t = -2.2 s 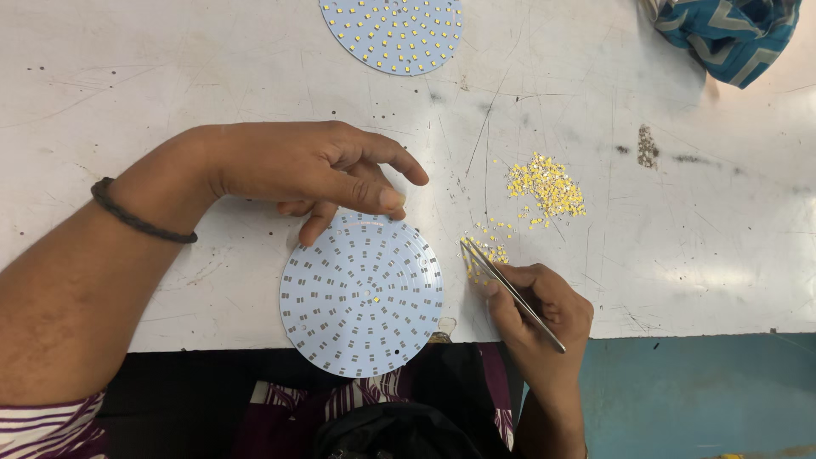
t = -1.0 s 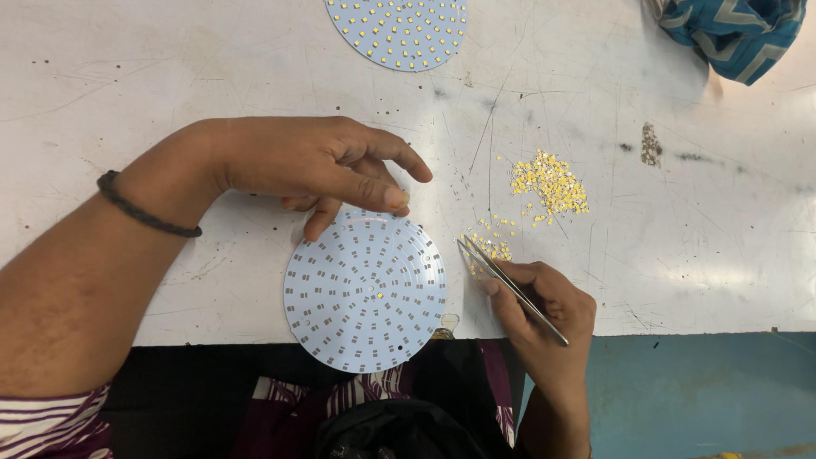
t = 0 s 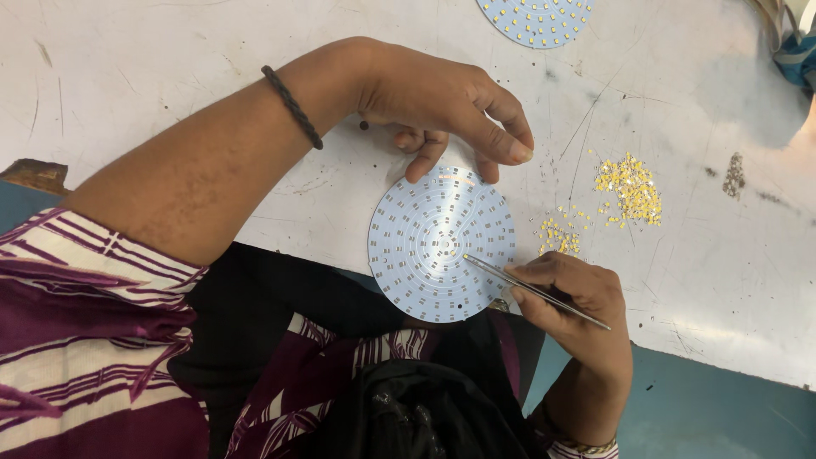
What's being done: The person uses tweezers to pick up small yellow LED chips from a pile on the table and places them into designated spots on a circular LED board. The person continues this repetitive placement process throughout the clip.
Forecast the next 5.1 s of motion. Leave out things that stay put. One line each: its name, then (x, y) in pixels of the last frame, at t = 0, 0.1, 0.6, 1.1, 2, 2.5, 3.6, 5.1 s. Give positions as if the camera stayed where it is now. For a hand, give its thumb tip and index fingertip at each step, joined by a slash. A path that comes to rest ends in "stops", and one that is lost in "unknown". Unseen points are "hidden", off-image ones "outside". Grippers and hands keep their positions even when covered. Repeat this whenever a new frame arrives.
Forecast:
metal tweezers: (538, 293) (539, 294) (600, 293) (590, 290) (506, 297) (493, 300) (599, 287) (472, 301)
small yellow LED chip: hidden hidden hidden hidden (446, 234) (443, 235) (471, 236) (471, 236)
left hand: (517, 168)/(514, 146) (514, 167)/(510, 141) (507, 172)/(522, 149) (509, 172)/(519, 152) (519, 170)/(514, 153) (517, 172)/(514, 151) (525, 171)/(522, 152) (492, 157)/(483, 140)
right hand: (511, 292)/(517, 274) (511, 296)/(517, 278) (581, 277)/(588, 273) (571, 274)/(580, 267) (481, 279)/(497, 280) (468, 277)/(485, 278) (592, 269)/(594, 272) (447, 277)/(463, 274)

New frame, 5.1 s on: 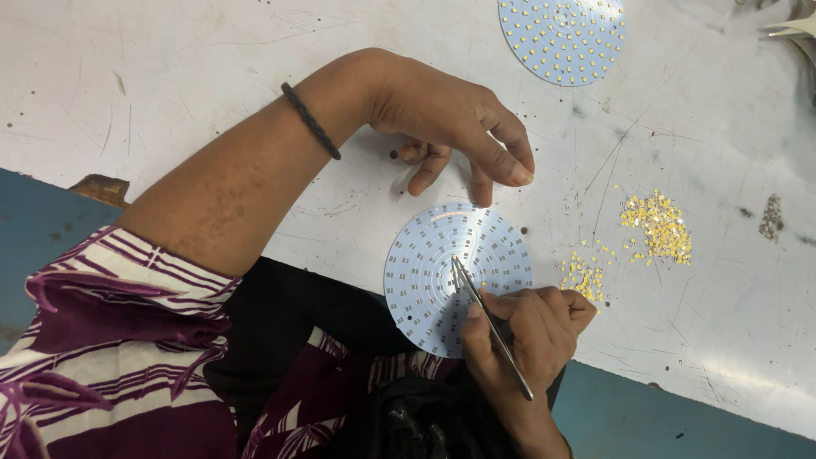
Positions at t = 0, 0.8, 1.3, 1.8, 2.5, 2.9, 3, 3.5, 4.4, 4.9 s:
metal tweezers: (493, 329) (606, 345) (528, 324) (503, 314) (595, 337) (582, 336) (534, 328) (488, 313) (478, 318) (617, 369)
small yellow LED chip: hidden hidden hidden hidden hidden (540, 266) (488, 258) (448, 242) (441, 248) (445, 249)
left hand: (517, 190)/(509, 172) (507, 184)/(523, 170) (516, 184)/(515, 172) (515, 193)/(510, 174) (497, 192)/(518, 178) (505, 193)/(513, 175) (507, 188)/(508, 171) (506, 188)/(502, 175) (502, 186)/(495, 170) (490, 188)/(500, 174)
right hand: (469, 303)/(485, 302) (590, 323)/(602, 325) (498, 313)/(513, 302) (473, 303)/(484, 291) (581, 315)/(589, 312) (562, 310)/(572, 303) (511, 304)/(526, 303) (468, 293)/(483, 294) (455, 294)/(470, 290) (602, 340)/(609, 338)

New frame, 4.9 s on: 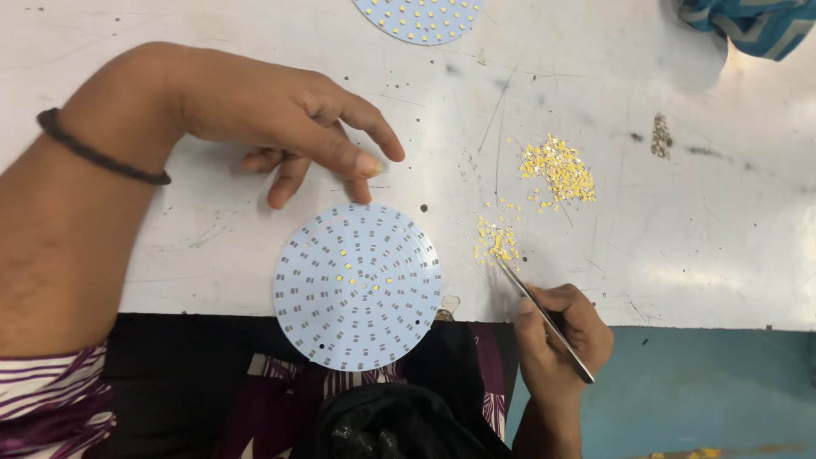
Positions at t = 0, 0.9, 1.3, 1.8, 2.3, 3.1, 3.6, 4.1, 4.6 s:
metal tweezers: (544, 320) (512, 307) (465, 329) (465, 315) (551, 302) (544, 295) (488, 317) (474, 304) (546, 295)
small yellow LED chip: hidden (467, 245) (386, 289) (382, 290) (386, 284) stops
small yellow LED chip: hidden hidden hidden hidden hidden (494, 242) (407, 290) (393, 284) (398, 282)
left hand: (361, 174)/(385, 153) (355, 173)/(387, 148) (366, 171)/(375, 146) (368, 170)/(374, 144) (356, 166)/(383, 144) (360, 174)/(388, 149) (361, 169)/(376, 142) (361, 168)/(366, 141) (360, 166)/(383, 145)
right hand: (525, 296)/(532, 292) (491, 287)/(504, 286) (440, 323)/(449, 308) (433, 316)/(441, 297) (526, 278)/(533, 276) (518, 275)/(527, 267) (462, 320)/(468, 302) (447, 308)/(448, 286) (525, 286)/(528, 276)

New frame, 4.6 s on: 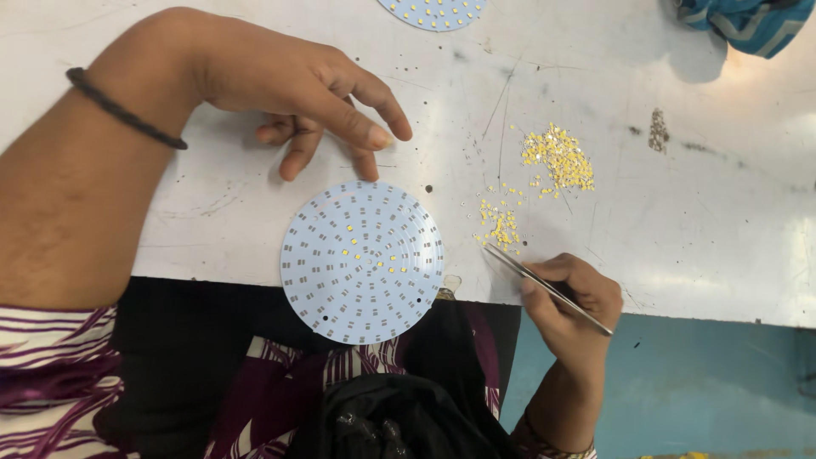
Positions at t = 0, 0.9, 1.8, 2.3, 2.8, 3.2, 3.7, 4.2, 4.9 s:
metal tweezers: (548, 289) (503, 301) (550, 289) (548, 287) (501, 296) (565, 297) (559, 289) (513, 295) (550, 291)
left hand: (373, 150)/(395, 135) (372, 148)/(383, 121) (371, 149)/(393, 134) (374, 151)/(395, 132) (369, 149)/(379, 120) (369, 153)/(393, 127) (379, 157)/(394, 129) (371, 150)/(385, 124) (370, 155)/(397, 135)
right hand: (528, 280)/(531, 271) (479, 302)/(484, 288) (531, 281)/(535, 273) (524, 274)/(529, 265) (474, 299)/(478, 281) (541, 287)/(547, 280) (536, 279)/(543, 271) (490, 300)/(491, 283) (529, 281)/(535, 278)

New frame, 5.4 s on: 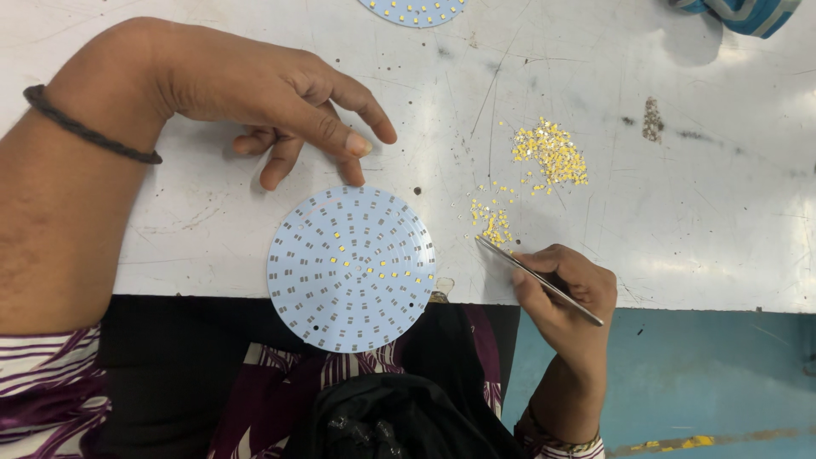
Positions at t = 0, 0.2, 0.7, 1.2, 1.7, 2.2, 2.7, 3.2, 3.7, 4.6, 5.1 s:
metal tweezers: (541, 280) (526, 304) (500, 314) (518, 297) (504, 302) (505, 299) (537, 282) (538, 288) (527, 289) (479, 321) (525, 301)
small yellow LED chip: hidden hidden hidden hidden hidden hidden hidden hidden (453, 261) (403, 287) (403, 289)
left hand: (358, 159)/(380, 132) (351, 152)/(371, 124) (354, 153)/(366, 118) (348, 154)/(362, 120) (353, 155)/(366, 121) (354, 151)/(367, 120) (355, 158)/(379, 134) (355, 160)/(381, 136) (355, 160)/(378, 136) (355, 157)/(368, 127) (355, 156)/(369, 128)
right hand: (518, 270)/(522, 263) (497, 299)/(504, 286) (469, 312)/(480, 296) (489, 298)/(497, 283) (476, 304)/(482, 283) (476, 302)/(482, 283) (508, 273)/(513, 267) (508, 285)/(514, 275) (502, 290)/(508, 275) (446, 316)/(460, 301) (494, 292)/(507, 280)

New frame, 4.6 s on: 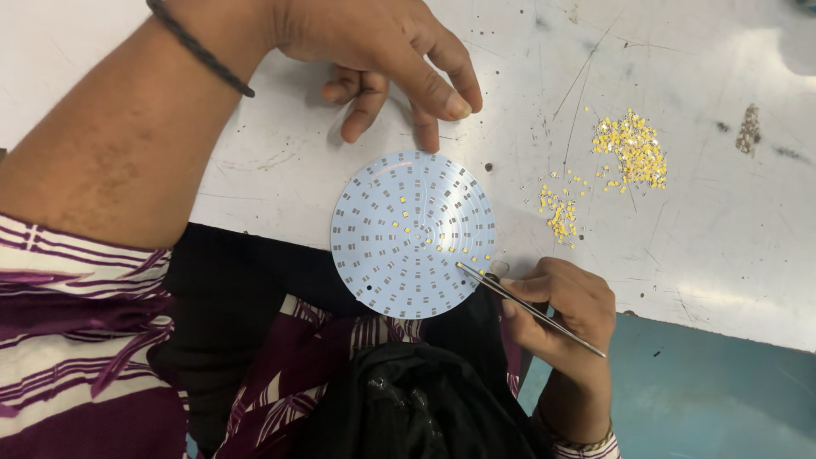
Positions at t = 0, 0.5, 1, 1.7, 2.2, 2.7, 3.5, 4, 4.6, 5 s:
metal tweezers: (533, 310) (584, 298) (591, 287) (595, 277) (591, 280) (589, 275) (516, 313) (576, 285) (627, 294) (609, 292)
small yellow LED chip: hidden hidden hidden hidden hidden (527, 220) (450, 259) stops
left hand: (445, 121)/(451, 95) (444, 120)/(452, 96) (444, 117)/(462, 105) (452, 126)/(466, 103) (451, 127)/(462, 105) (438, 128)/(456, 107) (457, 115)/(454, 90) (457, 117)/(460, 99) (452, 121)/(464, 100) (452, 123)/(467, 98)
right hand: (499, 299)/(515, 287) (552, 283)/(567, 274) (569, 274)/(580, 270) (568, 260)/(577, 254) (564, 264)/(574, 256) (563, 262)/(574, 250) (485, 294)/(503, 289) (554, 266)/(559, 264) (606, 266)/(609, 267) (590, 269)/(595, 266)

